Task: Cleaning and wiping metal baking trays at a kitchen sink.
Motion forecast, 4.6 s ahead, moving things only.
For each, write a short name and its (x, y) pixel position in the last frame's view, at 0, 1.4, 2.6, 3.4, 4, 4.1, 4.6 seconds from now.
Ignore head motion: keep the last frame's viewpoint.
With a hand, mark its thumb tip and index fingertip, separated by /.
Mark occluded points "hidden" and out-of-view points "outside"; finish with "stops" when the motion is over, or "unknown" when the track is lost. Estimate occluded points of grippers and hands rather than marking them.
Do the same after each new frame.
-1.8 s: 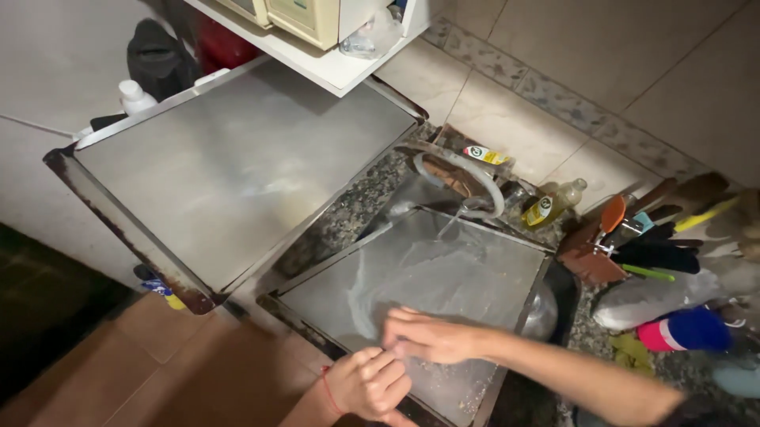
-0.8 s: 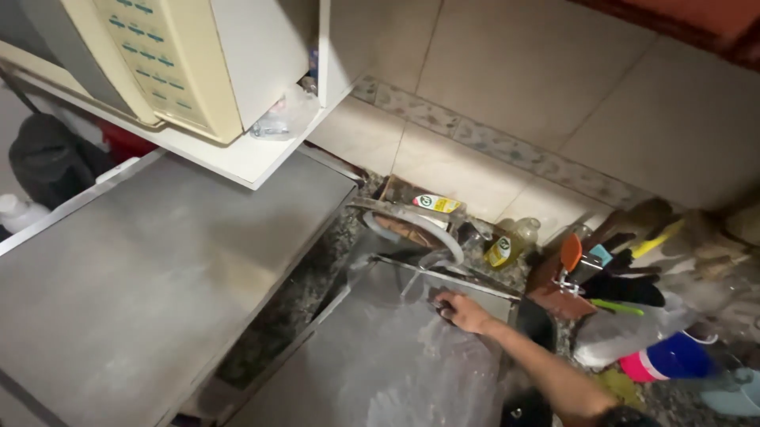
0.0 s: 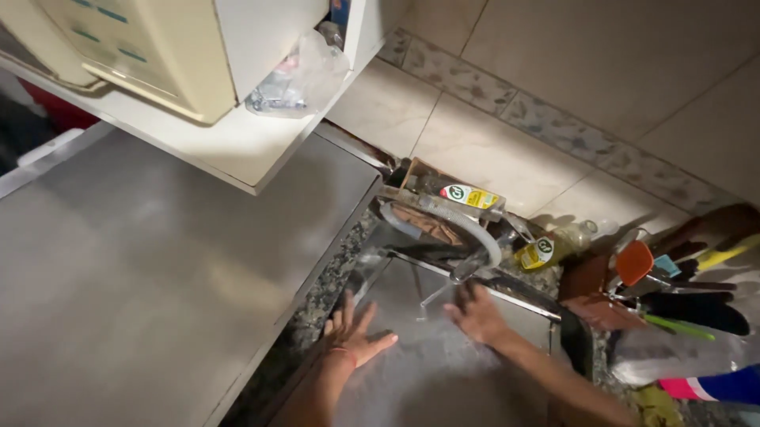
wet metal baking tray: (433, 368) (423, 399) (433, 389) (437, 371) (428, 407) (430, 414) (425, 423)
left hand: (394, 340)/(366, 297) (372, 323)/(344, 303) (374, 321)/(347, 301) (373, 318)/(351, 309) (372, 325)/(350, 304) (373, 327)/(352, 306) (374, 348)/(363, 322)
right hand: (446, 310)/(453, 296) (487, 397)/(508, 366) (457, 383)/(458, 334) (484, 327)/(509, 297) (502, 364)/(519, 332) (493, 393)/(510, 343) outside/(462, 375)

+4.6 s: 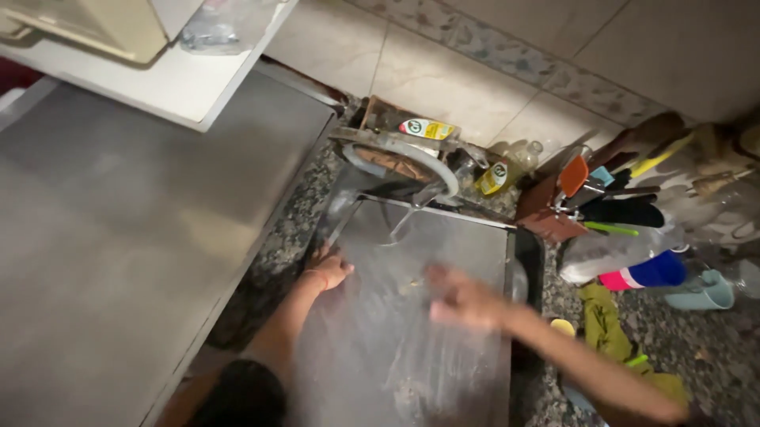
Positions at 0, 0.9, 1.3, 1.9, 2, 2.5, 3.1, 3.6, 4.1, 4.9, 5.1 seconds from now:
wet metal baking tray: (401, 323) (396, 327) (398, 328) (404, 327) (407, 324) (406, 316) (418, 304) (423, 297) (432, 289) (415, 302) (410, 309)
left hand: (350, 266)/(339, 246) (337, 275)/(326, 254) (340, 274)/(330, 252) (343, 272)/(332, 250) (343, 271)/(332, 249) (344, 272)/(334, 255) (329, 265)/(334, 259) (330, 266)/(336, 262) (326, 267)/(330, 265) (342, 307)/(315, 259) (337, 310)/(319, 254)
right hand: (429, 315)/(426, 272) (496, 300)/(474, 294) outside/(425, 425) outside (405, 374)/(401, 369) outside (322, 344)/(310, 335) (344, 360)/(325, 351) (300, 378)/(301, 362) (394, 355)/(361, 338) (418, 266)/(406, 262)

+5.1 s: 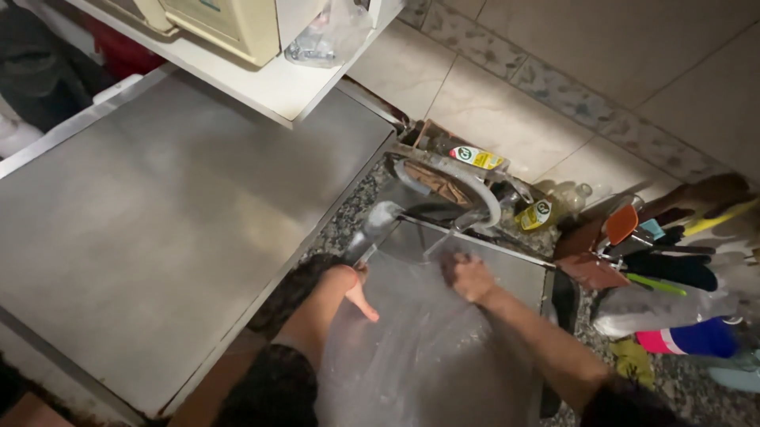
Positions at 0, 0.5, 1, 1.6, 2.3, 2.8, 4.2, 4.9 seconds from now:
wet metal baking tray: (430, 332) (433, 329) (417, 349) (408, 361) (417, 356) (411, 350) (417, 343) (429, 315)
left hand: (360, 319)/(351, 263) (364, 312)/(352, 260) (360, 317)/(353, 262) (362, 317)/(358, 262) (361, 319)/(358, 260) (357, 317)/(354, 259) (360, 316)/(357, 256) (372, 294)/(364, 263)
right hand: (446, 291)/(435, 285) (416, 300)/(408, 286) (474, 369)/(440, 352) outside (495, 315)/(490, 307) (508, 372)/(493, 358) (462, 291)/(468, 294) (426, 234)/(429, 234)

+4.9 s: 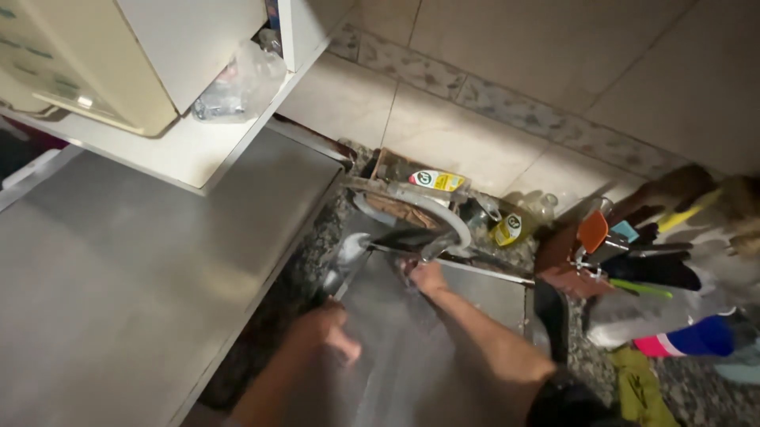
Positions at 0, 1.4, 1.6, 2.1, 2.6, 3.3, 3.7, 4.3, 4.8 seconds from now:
yellow-green cleaning cloth: outside outside outside outside outside outside (436, 351) (450, 306) (413, 390)
left hand: (356, 345)/(346, 310) (389, 288)/(392, 276) (387, 297)/(393, 280) (365, 268)/(365, 263) (334, 278)/(327, 255) (435, 320)/(434, 317) (441, 326)/(438, 314) (446, 280)/(440, 264) (387, 306)/(377, 309)
right hand: (403, 269)/(406, 268) (482, 286)/(483, 260) (494, 255)/(503, 215) (531, 325)/(527, 297) outside outside (500, 308)/(495, 305) (455, 279)/(451, 272) (463, 409)/(446, 403)

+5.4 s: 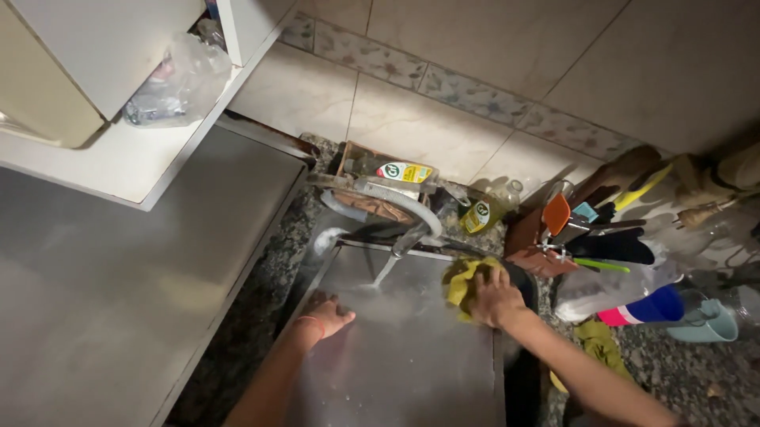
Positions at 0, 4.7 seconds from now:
yellow-green cleaning cloth: (468, 285) (403, 311)
left hand: (353, 315)/(335, 294) (341, 405)/(331, 371)
right hand: (470, 303)/(481, 270) (408, 297)/(403, 295)

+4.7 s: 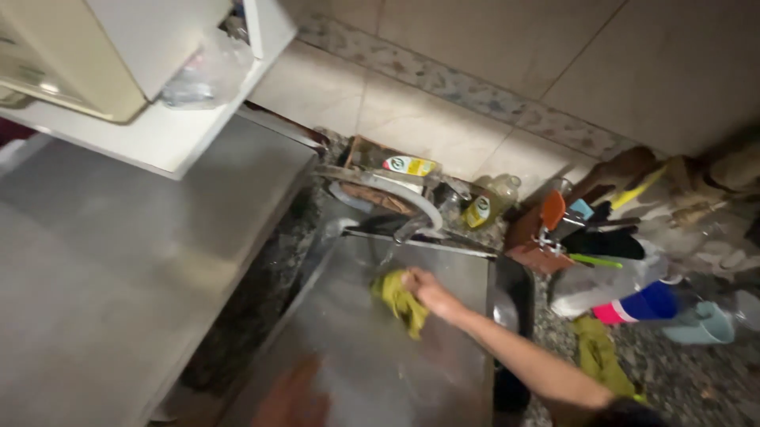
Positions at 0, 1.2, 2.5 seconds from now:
yellow-green cleaning cloth: (401, 299) (397, 287) (399, 283)
left hand: (337, 375)/(329, 345) (405, 297)/(409, 297) (391, 276)/(394, 269)
right hand: (406, 284)/(401, 282) (408, 269)/(404, 267) (400, 303)/(407, 302)

